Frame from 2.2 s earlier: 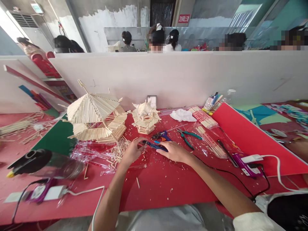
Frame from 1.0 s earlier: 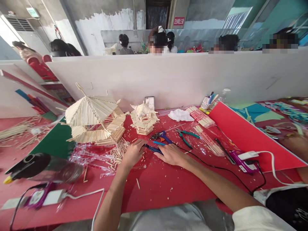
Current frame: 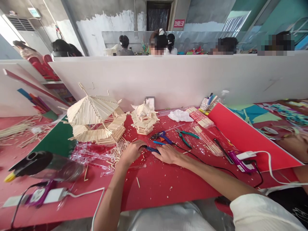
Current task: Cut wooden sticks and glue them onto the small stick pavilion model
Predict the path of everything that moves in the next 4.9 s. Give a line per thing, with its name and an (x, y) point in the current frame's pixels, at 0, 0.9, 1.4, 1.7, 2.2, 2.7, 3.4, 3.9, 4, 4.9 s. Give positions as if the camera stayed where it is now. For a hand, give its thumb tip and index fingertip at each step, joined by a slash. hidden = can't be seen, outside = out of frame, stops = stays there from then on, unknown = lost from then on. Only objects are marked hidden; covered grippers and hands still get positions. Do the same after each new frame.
blue hot glue gun: (161, 135) (161, 135) (161, 135) (161, 135) (161, 135) (161, 134) (164, 127) (166, 120) (164, 119) (163, 121)
left hand: (142, 147)/(148, 146) (142, 146)/(148, 145) (138, 142)/(140, 143) (139, 141)/(141, 143) (139, 141)/(142, 141) (141, 139)/(142, 141) (140, 132)/(141, 133) (142, 133)/(145, 131) stops
right hand: (153, 152)/(159, 153) (153, 151)/(158, 151) (156, 152)/(160, 149) (154, 156)/(159, 148) (151, 155)/(158, 145) (166, 136)/(169, 140) unknown

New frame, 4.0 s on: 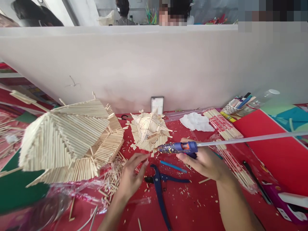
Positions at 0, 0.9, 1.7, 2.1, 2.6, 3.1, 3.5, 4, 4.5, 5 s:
blue hot glue gun: (183, 148) (180, 149) (180, 149) (180, 151) (182, 149) (177, 146) (176, 147) stops
left hand: (146, 162)/(150, 157) (147, 164)/(151, 157) (145, 163)/(148, 157) (146, 163)/(149, 156) (144, 163)/(146, 157) (143, 163)/(145, 159) (143, 163)/(145, 159) (142, 163)/(144, 159) (142, 163)/(144, 160) (144, 164)/(148, 161)
right hand: (176, 154)/(182, 156) (173, 154)/(177, 157) (174, 154)/(175, 157) (174, 157)/(177, 159) (175, 153)/(176, 153) (170, 152)/(175, 159) (168, 153)/(174, 159) (167, 151)/(175, 159) (167, 151)/(173, 158) (166, 152)/(172, 158)

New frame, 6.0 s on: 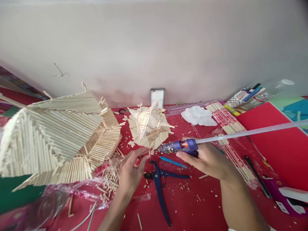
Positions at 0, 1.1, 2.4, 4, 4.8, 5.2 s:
blue hot glue gun: (183, 146) (183, 147) (183, 147) hidden (171, 142) (170, 147)
thin wooden stick: hidden hidden hidden (133, 156) (135, 161) (136, 166)
left hand: (147, 156)/(147, 151) (147, 156)/(148, 150) (146, 156)/(149, 151) (135, 169)/(135, 170) (138, 166)/(142, 158) (141, 169)/(143, 162)

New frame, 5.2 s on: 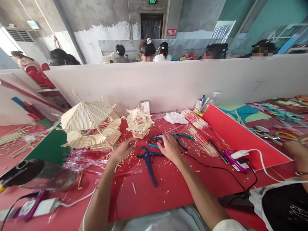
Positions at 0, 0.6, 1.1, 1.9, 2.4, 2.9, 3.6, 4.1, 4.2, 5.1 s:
blue-handled cutter: (147, 157) (148, 157) (156, 150) (159, 148) (159, 147) (159, 147) (149, 148) (148, 148) (148, 150) (148, 151)
thin wooden stick: (132, 145) (131, 146) (133, 140) (136, 140) (137, 140) (138, 143) (136, 152) hidden hidden hidden
left hand: (135, 146)/(137, 143) (136, 140)/(135, 137) (137, 131)/(136, 130) (141, 130)/(140, 131) (143, 130)/(141, 131) (142, 135)/(141, 134) (140, 143)/(141, 142) (139, 146)/(141, 140) (139, 149)/(143, 142) (138, 150)/(144, 147)
right hand: (158, 144)/(159, 139) (151, 162)/(148, 149) (158, 153)/(153, 142) (161, 148)/(155, 140) (162, 148)/(155, 139) (162, 148)/(155, 141) (152, 147)/(145, 145) (150, 149)/(146, 149) (149, 150)/(149, 152) (147, 152)/(154, 154)

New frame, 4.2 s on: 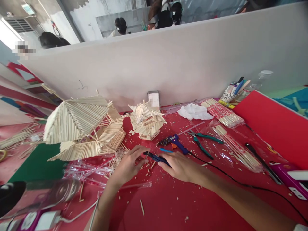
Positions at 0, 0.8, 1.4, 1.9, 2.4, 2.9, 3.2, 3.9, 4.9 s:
blue hot glue gun: (173, 140) (173, 140) (173, 140) (173, 140) (173, 139) (179, 133) (182, 139) (180, 137) (179, 140)
left hand: (146, 159)/(150, 151) (144, 159)/(152, 155) (140, 155)/(145, 154) (135, 158)/(146, 156) (137, 158)/(146, 158) (134, 157)/(144, 156) (138, 154)/(144, 155) (139, 155)/(146, 154) (145, 154)/(146, 153)
right hand: (160, 162)/(159, 162) (157, 161)/(165, 162) (161, 161)/(167, 157) (163, 166)/(171, 157) (174, 147)/(179, 146) (181, 137)/(181, 138) (182, 143)/(179, 142) (171, 137)/(175, 140) (168, 138)/(177, 142)

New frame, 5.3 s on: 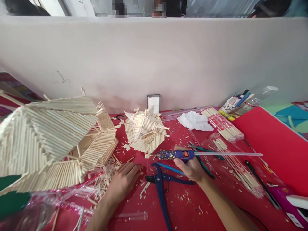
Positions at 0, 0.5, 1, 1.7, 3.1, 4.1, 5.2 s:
blue hot glue gun: (180, 155) (181, 155) (180, 158) (178, 153) hidden (176, 149) (176, 149)
tiny cut stick piece: hidden hidden hidden hidden hidden (155, 177) (153, 159)
left hand: (141, 172)/(142, 170) (141, 172)/(142, 170) (141, 172)/(142, 170) (140, 173)/(142, 171) (137, 172)/(141, 170) (156, 180)/(153, 175) (136, 157)/(137, 157)
right hand: (172, 158)/(179, 161) (172, 158)/(178, 162) (174, 162)/(175, 164) (172, 156)/(171, 164) unknown

